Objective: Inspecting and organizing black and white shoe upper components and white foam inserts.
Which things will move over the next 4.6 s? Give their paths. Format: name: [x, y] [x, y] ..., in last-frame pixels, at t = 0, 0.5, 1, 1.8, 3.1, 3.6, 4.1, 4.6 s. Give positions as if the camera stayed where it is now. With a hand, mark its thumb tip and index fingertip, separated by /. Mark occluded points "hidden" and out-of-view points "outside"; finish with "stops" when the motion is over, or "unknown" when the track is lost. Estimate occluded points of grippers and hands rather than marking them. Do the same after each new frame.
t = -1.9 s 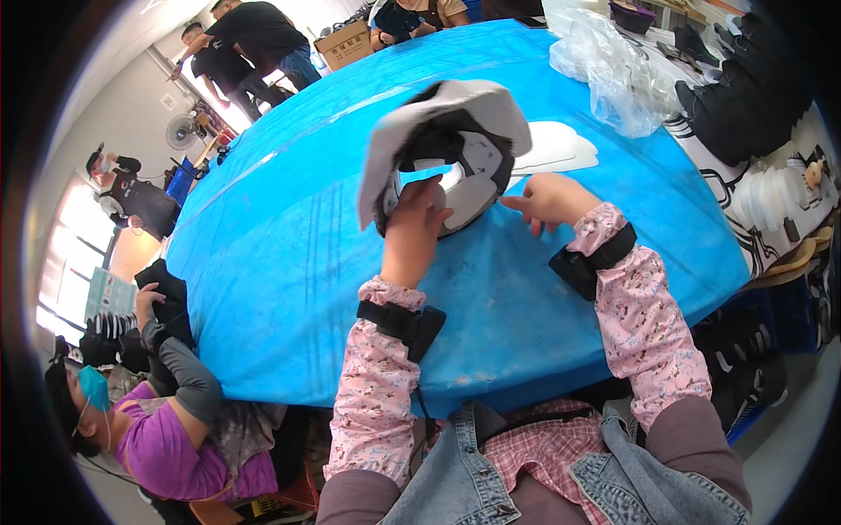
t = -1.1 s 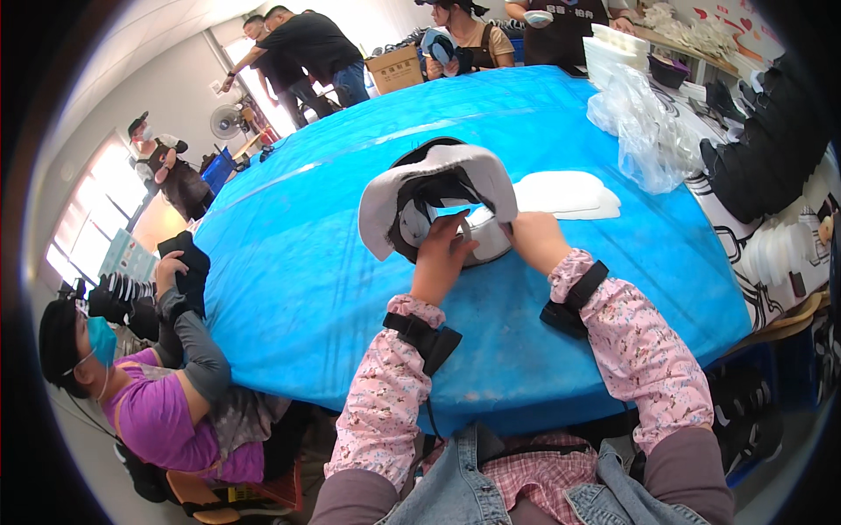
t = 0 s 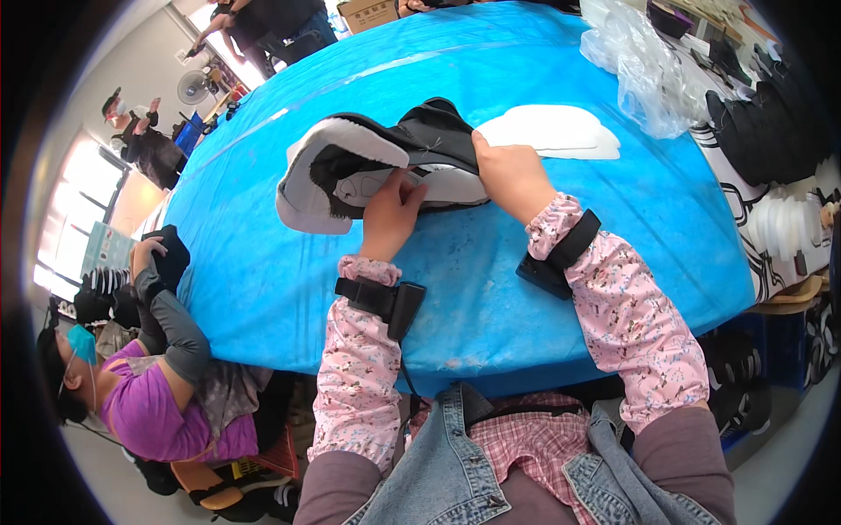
black shoe upper with grey-white lining: [388, 164] [389, 164] [393, 168] [395, 137] [460, 267] [451, 267] [446, 309] [432, 258]
left hand: [425, 183]/[414, 170] [422, 184]/[409, 185] [431, 185]/[413, 156] [464, 215]/[458, 189] [329, 101]/[373, 190] [261, 139]/[335, 221] [244, 162]/[327, 262] [263, 139]/[323, 236]
right hand: [488, 157]/[482, 134] [486, 161]/[479, 133] [485, 166]/[476, 133] [488, 149]/[498, 150] [443, 50]/[475, 176] [488, 22]/[506, 150] [510, 60]/[527, 204] [524, 68]/[497, 160]

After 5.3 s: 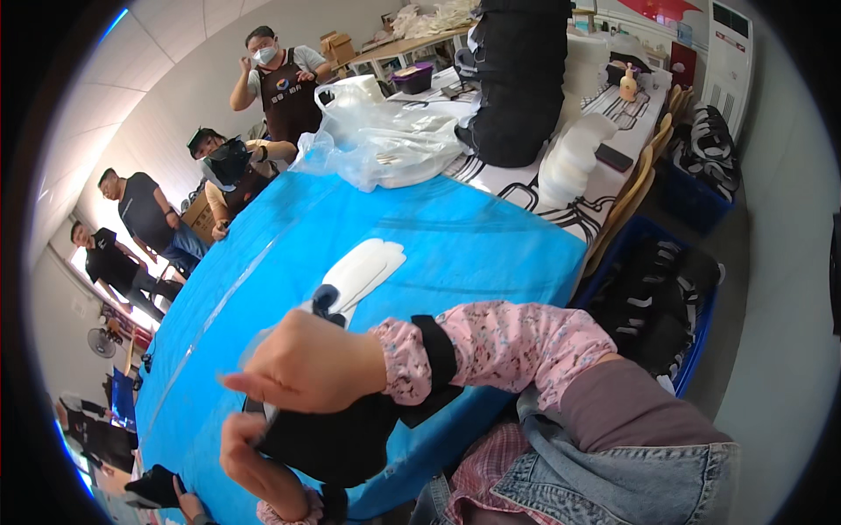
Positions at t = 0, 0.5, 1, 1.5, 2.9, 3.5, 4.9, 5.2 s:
black shoe upper with grey-white lining: [328, 427] [311, 439] [262, 437] [250, 388] [276, 412] [276, 412] [246, 376] [248, 86]
black shoe upper with grey-white lining: [227, 163] [227, 163] [227, 163] [249, 174] [156, 452] [246, 418] [197, 435] hidden
left hand: [212, 444]/[262, 452] [173, 451]/[226, 472] [182, 451]/[226, 466] [283, 445]/[271, 438] [168, 455]/[153, 436] [251, 419]/[207, 424] [228, 407]/[212, 374] [107, 161]/[150, 106]
right hand: [238, 387]/[289, 388] [265, 219]/[263, 231] [241, 159]/[265, 163] [289, 142]/[293, 138] [200, 240]/[185, 259] [269, 300]/[275, 299] [276, 383]/[253, 295] [324, 27]/outside

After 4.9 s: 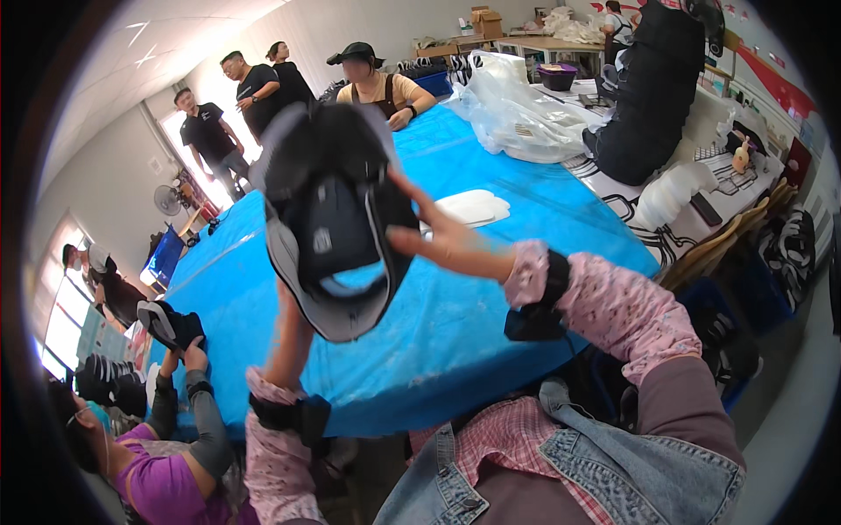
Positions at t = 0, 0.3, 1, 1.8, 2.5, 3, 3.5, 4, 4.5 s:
black shoe upper with grey-white lining: [344, 236] [498, 23] [612, 134] [502, 199] [519, 133] [463, 244] [469, 253] [496, 266] [537, 105]
black shoe upper with grey-white lining: [331, 210] outside [603, 17] [400, 151] [485, 278] [518, 296] [503, 296] [497, 302] [524, 145]
left hand: [312, 255]/[306, 229] [373, 5]/outside [548, 19]/[581, 23] [349, 147]/[371, 130] [436, 251]/[447, 250] [462, 291]/[447, 252] [458, 265]/[416, 213] [439, 240]/[448, 243] [464, 147]/[474, 127]
right hand: [391, 232]/[393, 171] [541, 13]/outside [630, 76]/[653, 39] [482, 154]/[503, 144] [560, 117]/[535, 95] [498, 202]/[469, 198] [514, 271]/[486, 206] [528, 334]/[540, 300] [559, 235]/[617, 133]

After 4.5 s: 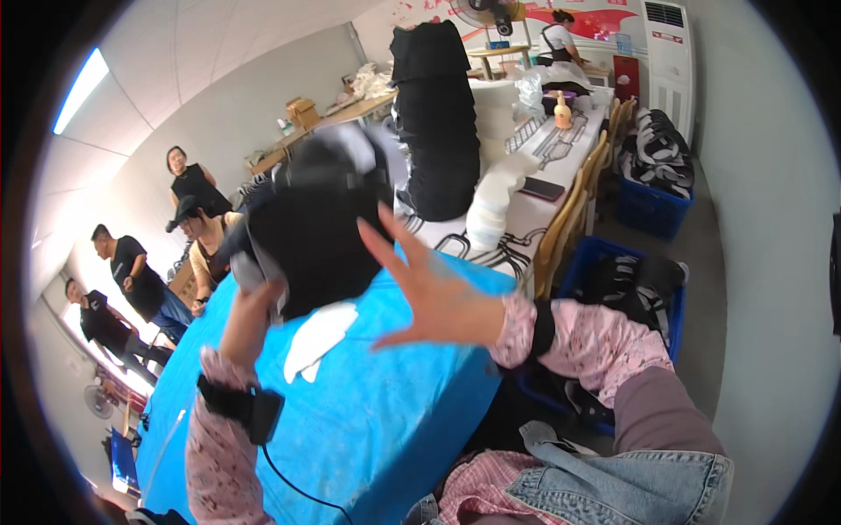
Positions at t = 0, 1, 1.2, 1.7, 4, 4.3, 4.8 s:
black shoe upper with grey-white lining: [313, 223] outside [417, 6] [437, 29] hidden hidden hidden
black shoe upper with grey-white lining: [331, 256] [408, 15] [420, 31] [436, 54] hidden hidden hidden
tall stack of nested black shoe uppers: [436, 121] [436, 121] [436, 121] [437, 123] [699, 205] [707, 234] [665, 278]
left hand: [278, 292]/[279, 268] [369, 140]/[363, 136] [382, 120]/[373, 116] [402, 187]/[399, 203] [472, 223]/[486, 205] [556, 295]/[577, 281] [547, 378]/[563, 374]
right hand: [377, 340]/[372, 220] outside/[454, 6] [428, 4]/[471, 10] [418, 47]/[444, 31] [806, 179]/[803, 153] unknown

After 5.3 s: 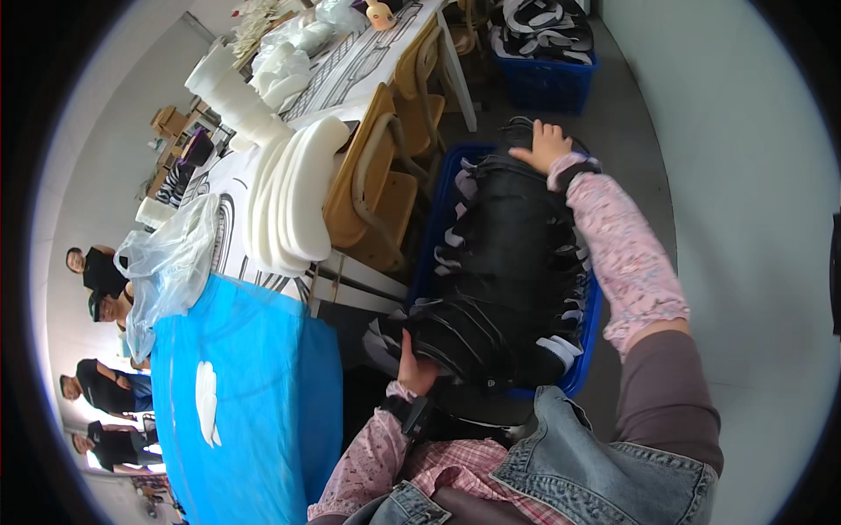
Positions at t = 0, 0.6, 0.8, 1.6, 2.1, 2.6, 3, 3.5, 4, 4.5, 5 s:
tall stack of nested black shoe uppers: [493, 269] [469, 258] [471, 257] [473, 248] stops
left hand: [408, 329]/[434, 325] [446, 308]/[470, 309] [447, 306]/[468, 307] [259, 509]/[270, 488] unknown
right hand: [510, 147]/[526, 123] [462, 188]/[470, 157] [446, 228]/[451, 203] [464, 322]/[448, 289] [433, 322]/[426, 289] [282, 418]/[270, 418] [278, 414]/[268, 413] [282, 418]/[276, 411] [595, 73]/[592, 47] [630, 172]/[628, 162] [617, 167]/[610, 153]

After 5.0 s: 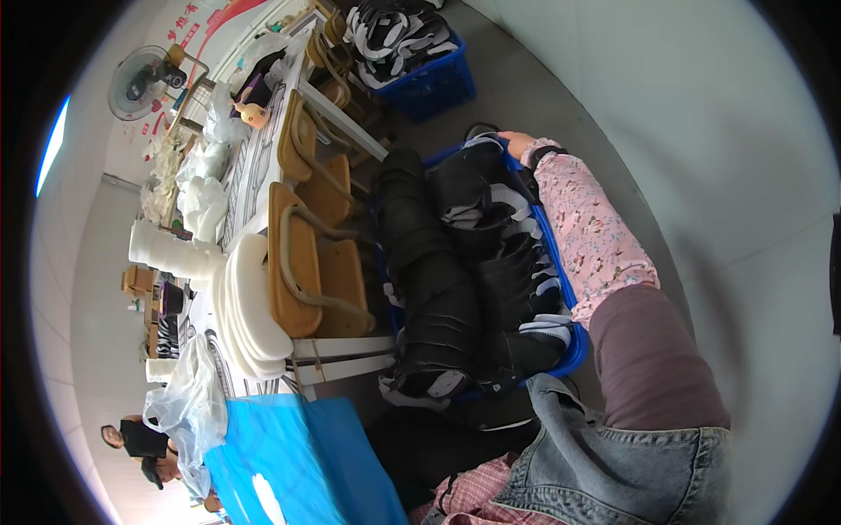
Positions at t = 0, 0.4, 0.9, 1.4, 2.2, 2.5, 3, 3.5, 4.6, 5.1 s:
left hand: outside outside outside/[282, 522] [287, 516]/[283, 512] [301, 524]/[296, 519] outside outside [280, 524]/[281, 520] [298, 509]/[298, 506] [298, 520]/[299, 516]
right hand: [505, 136]/[494, 126] [489, 130]/[487, 124] [492, 133]/[489, 126] [496, 115]/[493, 114] [523, 102]/[504, 125] [522, 120]/[515, 143] [531, 121]/[520, 145] [554, 129]/[540, 153] unknown

